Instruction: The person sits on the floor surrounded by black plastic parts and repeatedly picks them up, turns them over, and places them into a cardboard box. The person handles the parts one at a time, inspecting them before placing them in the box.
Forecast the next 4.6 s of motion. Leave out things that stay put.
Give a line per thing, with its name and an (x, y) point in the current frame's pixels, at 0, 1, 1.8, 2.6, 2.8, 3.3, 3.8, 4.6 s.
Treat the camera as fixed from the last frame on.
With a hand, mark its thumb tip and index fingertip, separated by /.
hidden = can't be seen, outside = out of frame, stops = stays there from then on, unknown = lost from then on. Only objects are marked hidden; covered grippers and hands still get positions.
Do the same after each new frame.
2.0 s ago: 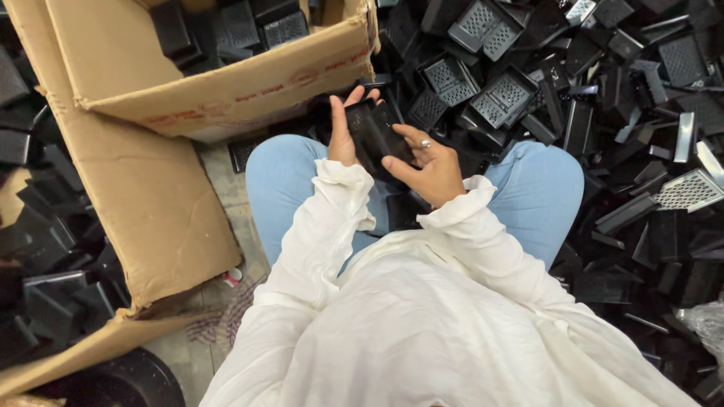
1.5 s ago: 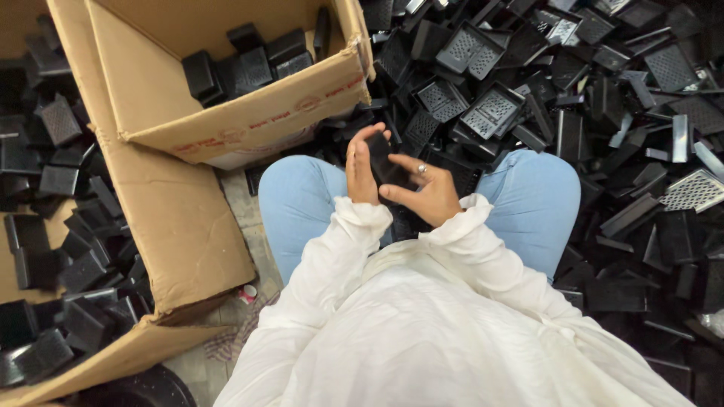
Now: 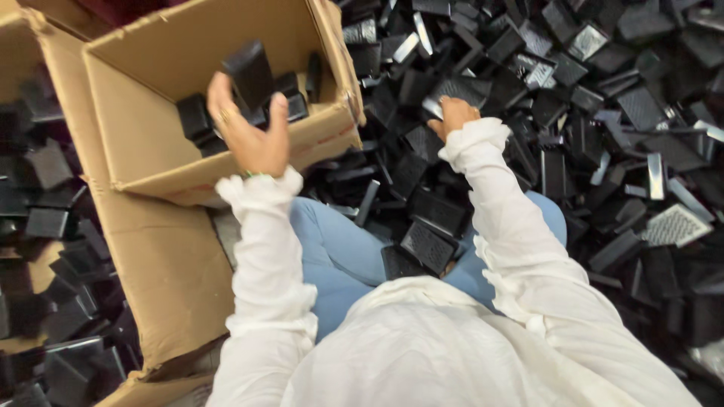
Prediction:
black plastic case: (249, 77) (238, 105) stops
black plastic tray: hidden (342, 187) (354, 185) (356, 189) (360, 189) stops
left hand: (277, 99)/(225, 77) (332, 173)/(333, 148) (339, 156)/(348, 147) (339, 161)/(347, 157) (347, 158)/(355, 157) (351, 159)/(359, 157) (355, 169)/(357, 157) (347, 161)/(356, 159)
right hand: (432, 120)/(444, 101) (495, 163)/(503, 157) (483, 162)/(486, 146) (469, 168)/(486, 153) (443, 169)/(460, 149) (445, 169)/(464, 151) (456, 187)/(455, 166) (466, 102)/(474, 58)

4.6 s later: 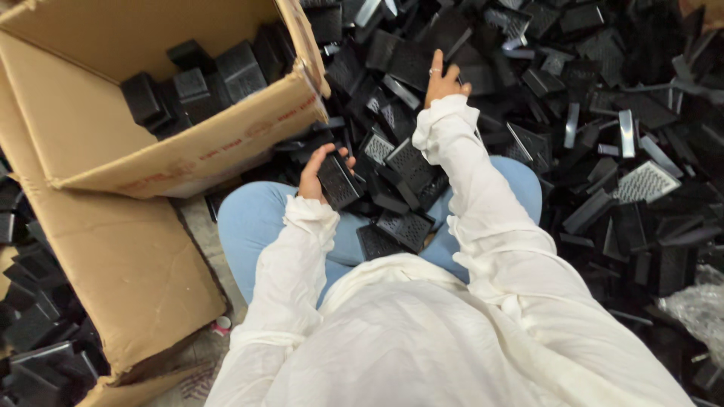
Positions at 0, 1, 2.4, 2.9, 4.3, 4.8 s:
black plastic tray: (338, 181) (342, 180) (333, 186) (381, 204) (370, 186) (382, 175)
black perforated plastic cover: hidden hidden (451, 145) (392, 160) (385, 172) (385, 170)
left hand: (321, 149)/(330, 145) (331, 152)/(335, 144) (328, 165)/(322, 152) (373, 149)/(402, 161) (381, 188)/(383, 163) (386, 195)/(380, 181)
right hand: (439, 78)/(444, 30) (412, 137)/(420, 115) (443, 173)/(448, 169) (408, 197)/(412, 191) (392, 204)/(395, 166) (385, 202)/(394, 171)

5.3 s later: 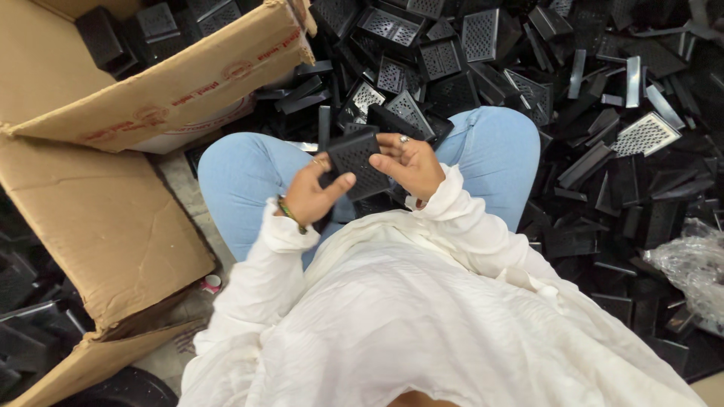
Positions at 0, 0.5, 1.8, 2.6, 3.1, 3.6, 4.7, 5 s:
black plastic tray: (360, 164) outside hidden hidden hidden hidden hidden hidden
black perforated plastic cover: (360, 164) outside hidden hidden hidden hidden hidden hidden
black plastic case: hidden (448, 96) (362, 137) (346, 147) (346, 126) hidden hidden hidden
black plastic tray: hidden hidden hidden hidden hidden hidden (285, 136) (337, 168)
black perforated plastic cover: hidden hidden hidden hidden hidden hidden (344, 89) (353, 127)
left hand: (353, 173)/(353, 156) (205, 18)/(188, 18) (293, 116)/(340, 95) (347, 132)/(340, 105) (352, 134)/(344, 107) (236, 19)/(201, 3) (266, 109)/(259, 105) (339, 119)/(346, 115)
right hand: (378, 160)/(370, 140) (455, 90)/(462, 70) (361, 165)/(370, 128) (351, 185)/(358, 148) (380, 147)/(376, 134) (424, 110)/(427, 102) (346, 91)/(350, 71) (361, 138)/(366, 112)

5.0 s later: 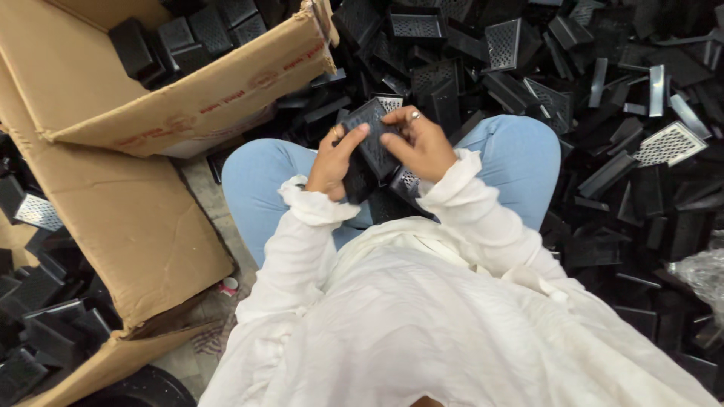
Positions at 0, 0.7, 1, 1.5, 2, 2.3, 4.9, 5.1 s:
black plastic tray: (356, 175) (365, 150) (359, 151) (349, 126) hidden hidden hidden hidden
black perforated plastic cover: (373, 136) (367, 147) (359, 151) (349, 126) hidden hidden hidden hidden
black perforated plastic tray: hidden hidden hidden hidden (378, 112) (390, 94) hidden hidden
black plastic case: hidden hidden hidden hidden hidden hidden (385, 314) (347, 132)
black perforated plastic cover: hidden hidden hidden hidden hidden hidden (536, 78) (432, 78)
left hand: (360, 127)/(366, 124) (318, 118)/(354, 102) (361, 136)/(349, 110) (347, 115)/(332, 98) unknown
right hand: (381, 146)/(387, 120) (363, 174)/(368, 135) (360, 183)/(363, 141) (394, 136)/(393, 123) (369, 151)/(353, 128) (399, 95)/(401, 94) (512, 88)/(530, 62) (436, 99)/(454, 73)

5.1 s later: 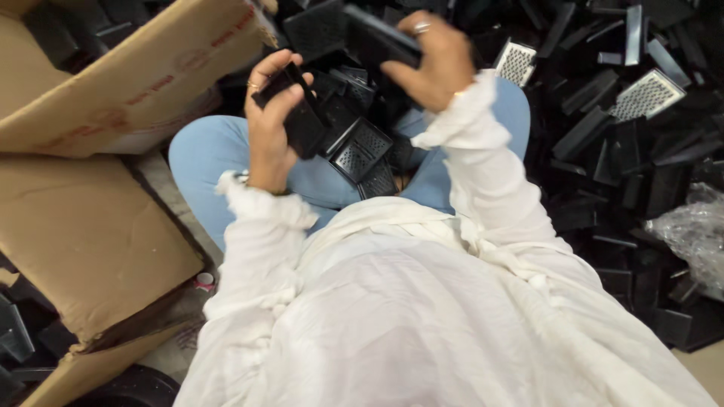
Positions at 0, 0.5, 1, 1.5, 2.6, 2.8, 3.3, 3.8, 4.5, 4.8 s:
black plastic case: (294, 111) (300, 106) (294, 105) (297, 107) (312, 94) (299, 89) (255, 19) hidden hidden hidden
black perforated plastic cover: (382, 40) (356, 76) (445, 42) (445, 42) (445, 42) (445, 42) (445, 42) (445, 42) (445, 42) hidden
black plastic cover: hidden hidden hidden hidden hidden hidden hidden hidden (414, 67) (395, 62)
left hand: (298, 99)/(290, 65) (286, 72)/(289, 64) (256, 66)/(279, 62) (249, 70)/(286, 61) (307, 76)/(306, 50) (283, 69)/(286, 41) (279, 58)/(272, 55) (309, 91)/(298, 72) (299, 93)/(304, 62) (246, 64)/(297, 43)
right hand: (394, 64)/(410, 31) (365, 76)/(371, 51) (366, 104)/(379, 60) (372, 96)/(387, 55) (314, 117)/(316, 72) (337, 102)/(333, 79) (372, 66)/(375, 45) (374, 102)/(383, 84) (394, 88)/(436, 51) (383, 92)/(398, 53)

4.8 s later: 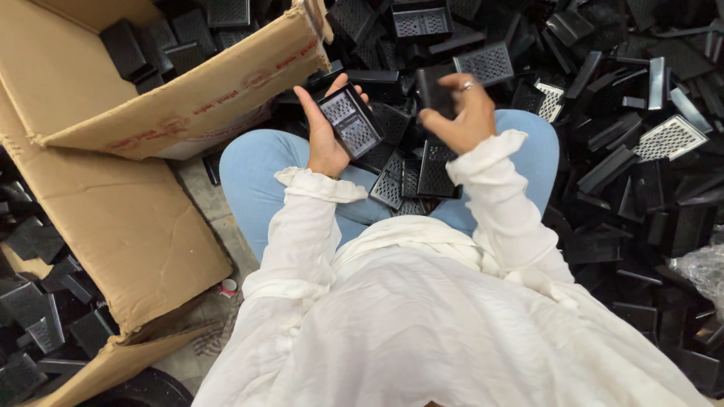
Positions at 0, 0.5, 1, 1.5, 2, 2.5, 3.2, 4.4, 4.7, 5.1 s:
black perforated plastic tray: (351, 122) (365, 126) (354, 119) (251, 21) hidden hidden hidden hidden hidden hidden
black plastic cover: (437, 93) (370, 123) (354, 119) (251, 21) hidden hidden hidden hidden hidden hidden
black plastic tray: hidden hidden hidden (460, 74) (360, 114) (348, 113) (366, 117) hidden hidden hidden
black plastic cover: hidden hidden hidden (514, 83) (514, 83) (501, 58) (370, 114) hidden hidden hidden
black plastic tray: hidden hidden hidden hidden hidden hidden hidden (485, 49) (366, 124) (330, 117)
left hand: (300, 86)/(348, 71) (324, 99)/(360, 84) (344, 99)/(353, 83) (262, 3)/(272, 13) (342, 86)/(362, 81) (308, 80)/(347, 69) (355, 100)/(363, 76) (338, 91)/(340, 75) (357, 99)/(363, 73) (322, 89)/(317, 75)
right hand: (423, 119)/(440, 86) (364, 150)/(368, 113) (386, 132)/(378, 117) (434, 101)/(444, 91) (427, 115)/(430, 104) (471, 76)/(501, 52) (364, 130)/(375, 107) (484, 50)/(487, 36) (385, 123)/(385, 117) (389, 110)/(398, 102)

